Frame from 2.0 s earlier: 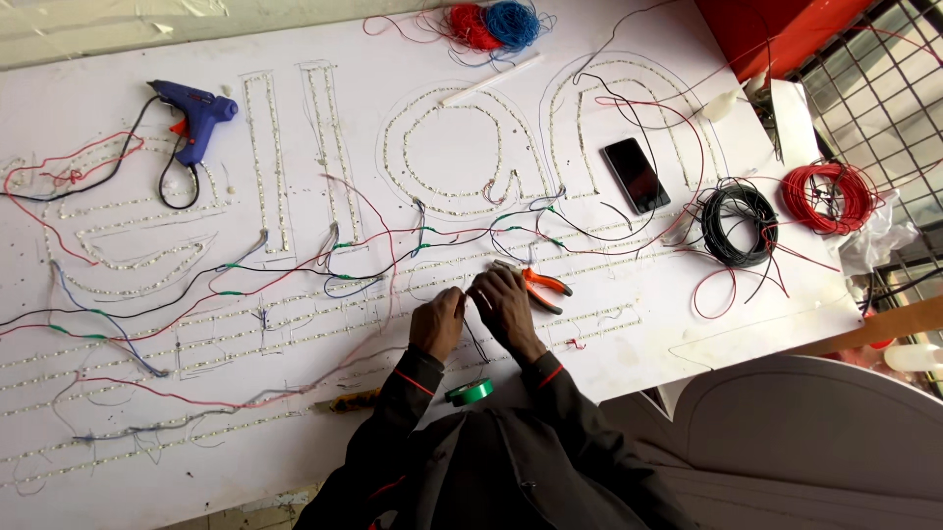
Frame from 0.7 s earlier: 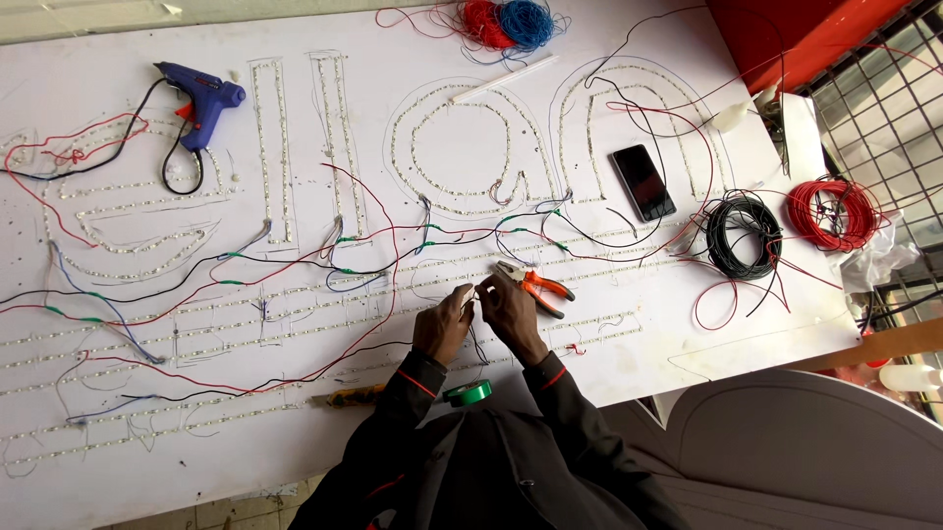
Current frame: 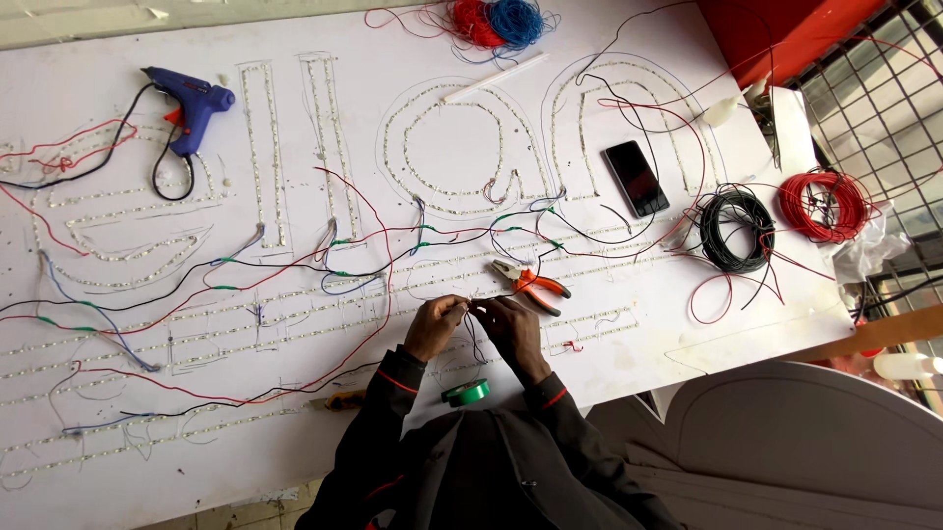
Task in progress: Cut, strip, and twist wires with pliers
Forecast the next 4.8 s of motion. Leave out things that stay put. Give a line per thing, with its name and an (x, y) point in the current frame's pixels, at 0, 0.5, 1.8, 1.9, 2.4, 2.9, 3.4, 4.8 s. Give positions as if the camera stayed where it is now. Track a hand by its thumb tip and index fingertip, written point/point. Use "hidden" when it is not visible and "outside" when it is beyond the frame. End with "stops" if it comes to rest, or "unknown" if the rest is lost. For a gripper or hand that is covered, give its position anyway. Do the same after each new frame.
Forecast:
right hand: (473, 311)/(474, 304) (480, 292)/(483, 289) (482, 291)/(486, 293) (479, 292)/(483, 298) (473, 304)/(473, 297) (471, 297)/(478, 302) (475, 292)/(477, 291) (487, 279)/(489, 280)

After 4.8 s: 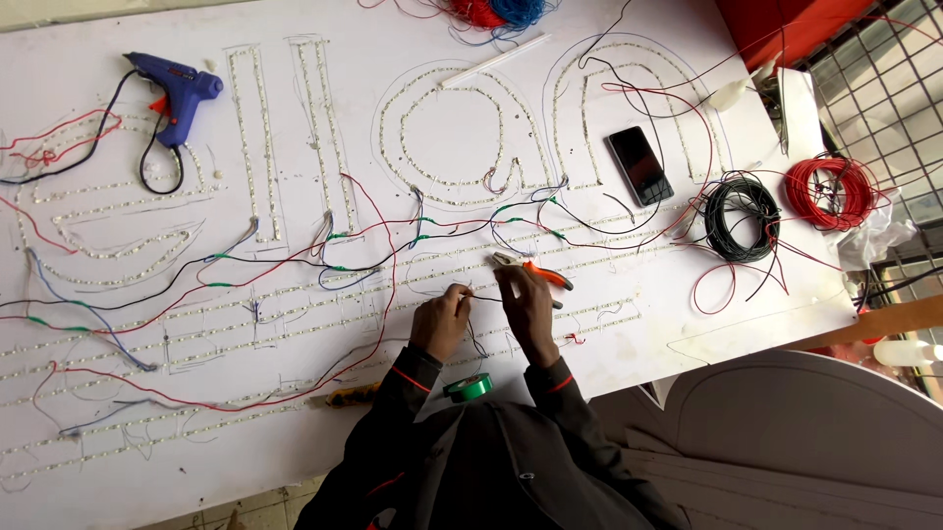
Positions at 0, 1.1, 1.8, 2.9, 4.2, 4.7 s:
left hand: (466, 300)/(467, 295) (463, 299)/(468, 296) (477, 311)/(481, 309) (470, 303)/(474, 301) stops
right hand: (493, 272)/(495, 273) (502, 287)/(490, 304) (486, 307)/(489, 321) (479, 305)/(481, 296) (481, 304)/(480, 316) (478, 311)/(478, 304)

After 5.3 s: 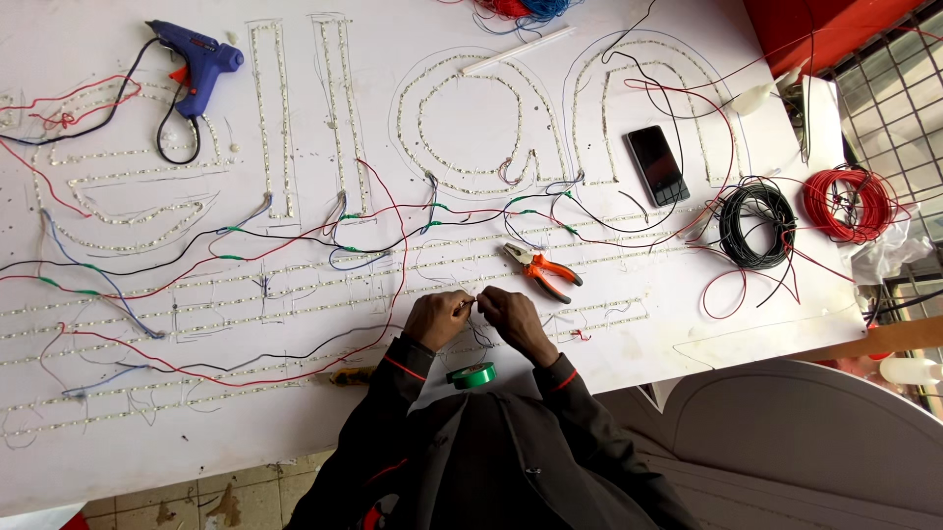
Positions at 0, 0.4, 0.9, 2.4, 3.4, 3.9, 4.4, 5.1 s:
length of black wire: (305, 356) (306, 368) (300, 374) (301, 370) (307, 336) (304, 365) (311, 377) (308, 370)
length of red wire: (359, 350) (359, 350) (359, 350) (369, 322) (384, 295) stops
left hand: (469, 304)/(470, 302) (467, 318)/(470, 304) (456, 322)/(448, 315) (386, 301)/(382, 298) (476, 271)/(485, 269) (472, 274)/(478, 274) (479, 280)/(476, 277) (477, 283)/(477, 276)
right hand: (477, 297)/(485, 312) (469, 295)/(477, 319) (469, 301)/(470, 302) (471, 303)/(460, 300) (477, 279)/(480, 273) (479, 278)/(480, 269) stops

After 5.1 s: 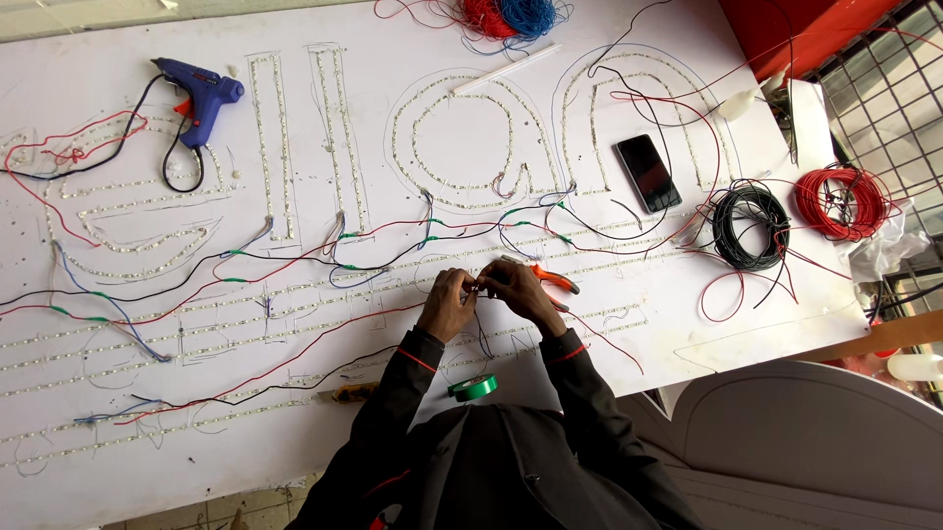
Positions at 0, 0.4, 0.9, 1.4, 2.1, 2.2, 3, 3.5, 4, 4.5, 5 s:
length of black wire: (309, 387) (308, 386) (308, 382) (307, 388) (304, 369) (301, 371) (314, 401) (310, 383) (307, 387) (307, 395) (308, 396)
length of red wire: (380, 312) (380, 311) (380, 314) (378, 350) (380, 324) (379, 329) (385, 339) (384, 319) (380, 338) (383, 333) (383, 343)
right hand: (474, 282)/(476, 284) (479, 285)/(482, 281) (482, 285)/(485, 285) (478, 296)/(479, 291) (479, 282)/(480, 283) (482, 267)/(480, 257) (478, 294)/(480, 294) (480, 276)/(483, 276) (483, 276)/(487, 273) (475, 284)/(481, 288) (484, 268)/(486, 266)

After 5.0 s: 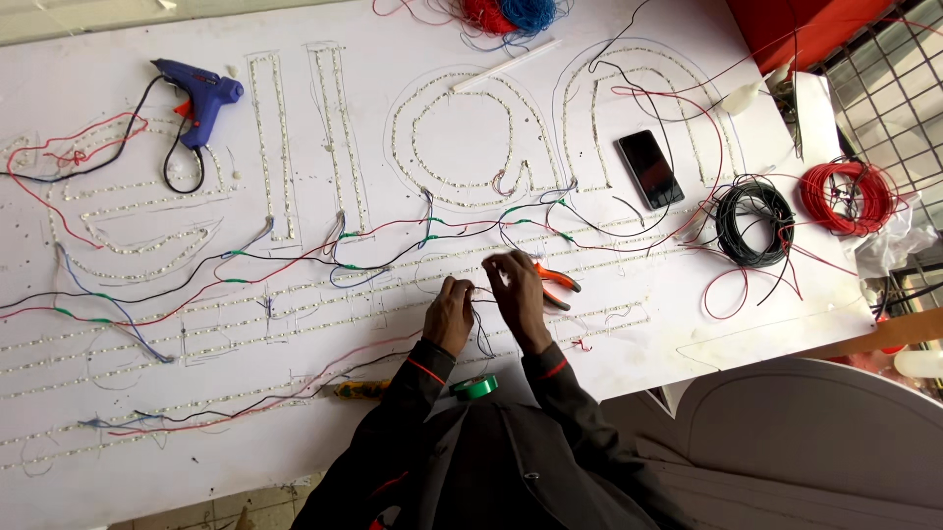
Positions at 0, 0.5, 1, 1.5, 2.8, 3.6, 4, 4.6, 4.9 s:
length of black wire: (306, 395) (304, 396) (308, 399) (309, 401) (307, 379) (308, 394) (309, 388) (307, 374) (307, 379)
right hand: (483, 266)/(485, 264) (478, 290)/(480, 288) (480, 273)/(482, 268) (473, 302)/(476, 288) (473, 299)/(475, 290) (464, 285)/(470, 294) (481, 298)/(478, 295) (469, 291)/(471, 293) (469, 290)/(473, 302)

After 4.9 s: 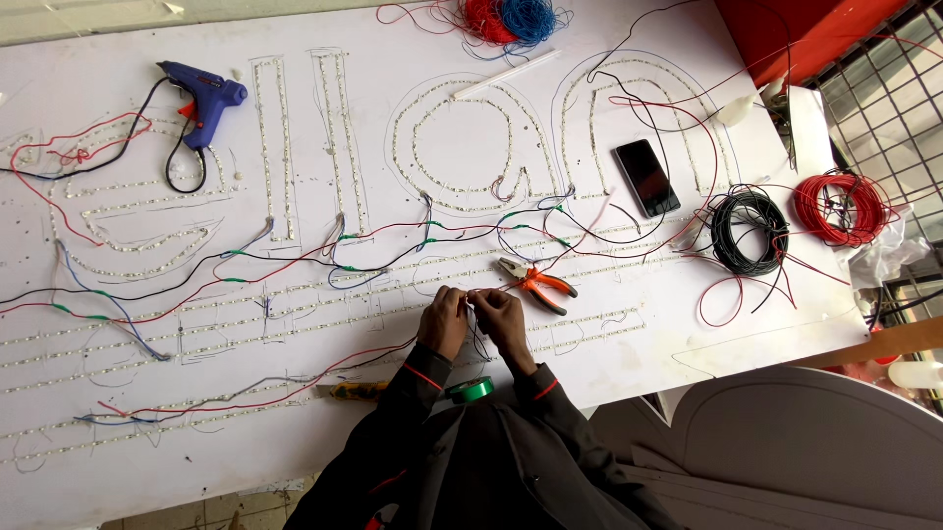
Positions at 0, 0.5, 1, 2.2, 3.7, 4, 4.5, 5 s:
orange-handled pliers: (536, 281) (536, 281) (536, 281) (536, 281) (536, 277) (544, 257) (497, 226) (503, 220)
length of red wire: (377, 349) (376, 334) (376, 331) (377, 332) (357, 324) stops
left hand: (463, 301)/(463, 298) (458, 295)/(457, 292) (458, 298)/(455, 299) (463, 293)/(461, 293) (456, 258)/(463, 254) (458, 245)/(470, 246) (464, 249)/(479, 254) (464, 253)/(476, 259)
right hand: (468, 293)/(471, 305) (467, 295)/(464, 293) (462, 288)/(467, 294) (468, 291)/(469, 291) (537, 298)/(541, 290) (527, 266)/(533, 269) (477, 246)/(482, 240) (477, 238)/(480, 233)

